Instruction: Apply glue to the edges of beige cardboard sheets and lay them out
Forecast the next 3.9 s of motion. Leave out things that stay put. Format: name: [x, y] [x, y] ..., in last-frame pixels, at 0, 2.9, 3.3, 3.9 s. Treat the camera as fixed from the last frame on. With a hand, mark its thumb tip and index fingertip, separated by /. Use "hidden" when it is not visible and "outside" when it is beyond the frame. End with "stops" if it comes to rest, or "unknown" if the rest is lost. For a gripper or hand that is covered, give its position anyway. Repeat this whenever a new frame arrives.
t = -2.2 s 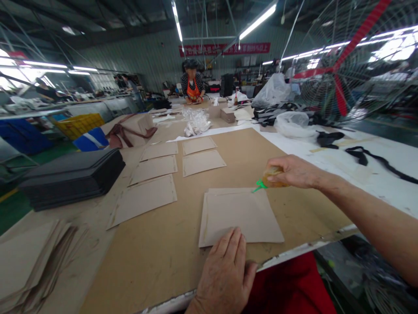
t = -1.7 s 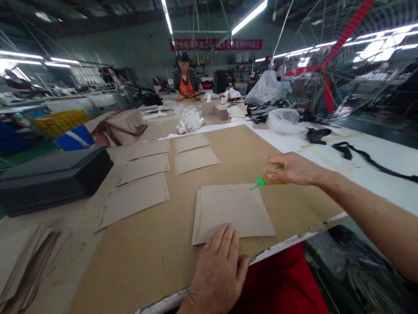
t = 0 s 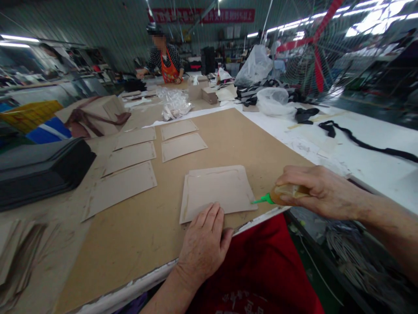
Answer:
glue bottle with green nozzle: [287, 194] hidden hidden [304, 177]
beige cardboard sheet: [217, 193] hidden [215, 119] [215, 120]

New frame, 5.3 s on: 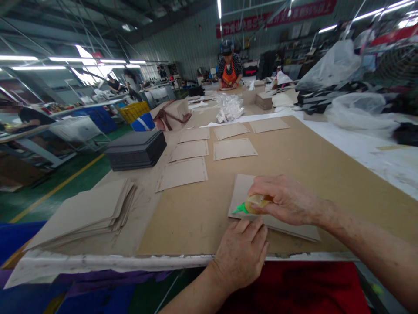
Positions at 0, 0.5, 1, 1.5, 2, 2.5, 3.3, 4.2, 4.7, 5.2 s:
glue bottle with green nozzle: [256, 203] [257, 199] [253, 198] [253, 177] [252, 165] [258, 164] [286, 164] [327, 173] [355, 207] [380, 230]
left hand: [269, 246]/[267, 230] [269, 246]/[267, 230] [268, 246]/[268, 230] [268, 245]/[268, 230] [267, 244]/[267, 228] [266, 242]/[268, 228] [261, 238]/[267, 227] stops
right hand: [252, 202]/[255, 204] [254, 199]/[257, 202] [252, 199]/[256, 200] [251, 175]/[259, 177] [250, 165]/[255, 167] [257, 165]/[260, 166] [287, 166]/[289, 165] [324, 175]/[337, 174] [339, 207]/[353, 210] [371, 232]/[370, 238]

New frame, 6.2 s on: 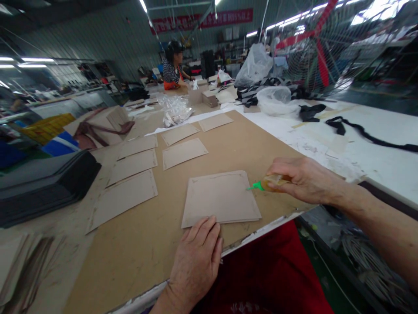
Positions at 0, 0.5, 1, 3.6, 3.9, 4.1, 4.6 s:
glue bottle with green nozzle: [276, 181] [293, 204] [305, 182] [320, 189] [291, 193] [259, 194] [204, 207]
beige cardboard sheet: [219, 198] [219, 198] [221, 197] [228, 136] stops
left hand: [218, 239]/[222, 226] [218, 239]/[221, 226] [232, 218]/[228, 211] [229, 164]/[225, 166] [217, 233]/[222, 224] [229, 240]/[229, 225] [232, 244]/[229, 224]
right hand: [268, 186]/[273, 187] [284, 204]/[284, 204] [302, 177]/[304, 177] [317, 185]/[320, 179] [290, 192]/[290, 183] [256, 196]/[252, 186] [201, 211]/[202, 210]

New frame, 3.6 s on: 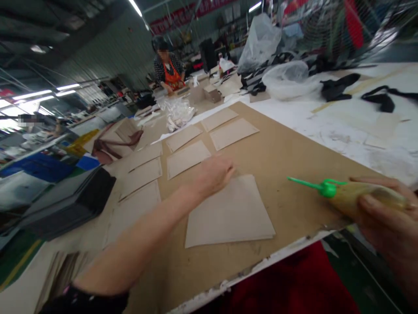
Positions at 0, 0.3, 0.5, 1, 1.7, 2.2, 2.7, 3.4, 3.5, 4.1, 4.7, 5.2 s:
glue bottle with green nozzle: [361, 200] [314, 211] [266, 217] [202, 232] [201, 233] [198, 224] [193, 186] [196, 192] [196, 205] [198, 181] [204, 176] [211, 172]
left hand: [234, 169]/[229, 171] [221, 257]/[227, 246] [236, 265]/[236, 245] [240, 269]/[236, 243] [241, 270]/[237, 247] [241, 270]/[237, 247] [239, 267]/[236, 247] [239, 266]/[236, 247] [239, 267]/[236, 247] [238, 265]/[236, 247] [231, 266]/[235, 248] [230, 266]/[235, 248]
right hand: [355, 197]/[358, 184] [312, 211]/[311, 195] [263, 220]/[257, 206] [198, 236]/[200, 234] [195, 238]/[200, 237] [190, 226]/[198, 225] [188, 188]/[196, 186] [191, 197]/[199, 194] [193, 206]/[198, 204] [196, 181]/[200, 181] [203, 180]/[207, 176] [211, 176]/[213, 172]

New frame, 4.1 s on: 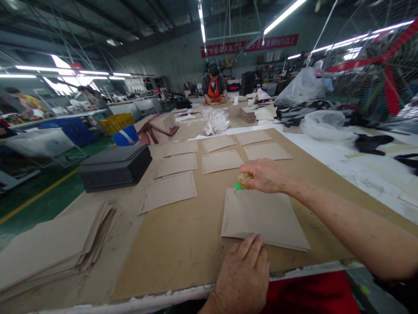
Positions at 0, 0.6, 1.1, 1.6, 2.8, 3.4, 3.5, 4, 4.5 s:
glue bottle with green nozzle: [246, 180] [251, 177] [258, 176] [276, 175] [320, 200] [342, 219] [336, 212] [336, 212] [360, 234]
left hand: [269, 265]/[267, 249] [266, 262]/[268, 249] stops
right hand: [244, 179]/[248, 181] [250, 181]/[253, 179] [258, 179]/[259, 177] [278, 176]/[281, 175] [310, 202]/[319, 201] [327, 218]/[338, 219] [328, 217]/[337, 218] [324, 212]/[331, 214] [341, 231]/[347, 234]

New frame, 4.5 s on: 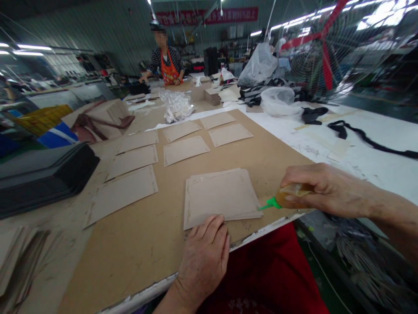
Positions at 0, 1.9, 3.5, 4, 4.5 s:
glue bottle with green nozzle: [293, 195] [337, 182] hidden hidden [333, 181]
beige cardboard sheet: [220, 198] [221, 183] [258, 155] [254, 158] [254, 158]
beige cardboard sheet: hidden [227, 199] [227, 199] [227, 199] [227, 212]
left hand: [226, 236]/[229, 228] [209, 188]/[209, 191] [257, 165]/[257, 165] [238, 181]/[230, 171] [210, 204]/[205, 186]
right hand: [279, 196]/[285, 197] [348, 175]/[342, 178] unknown

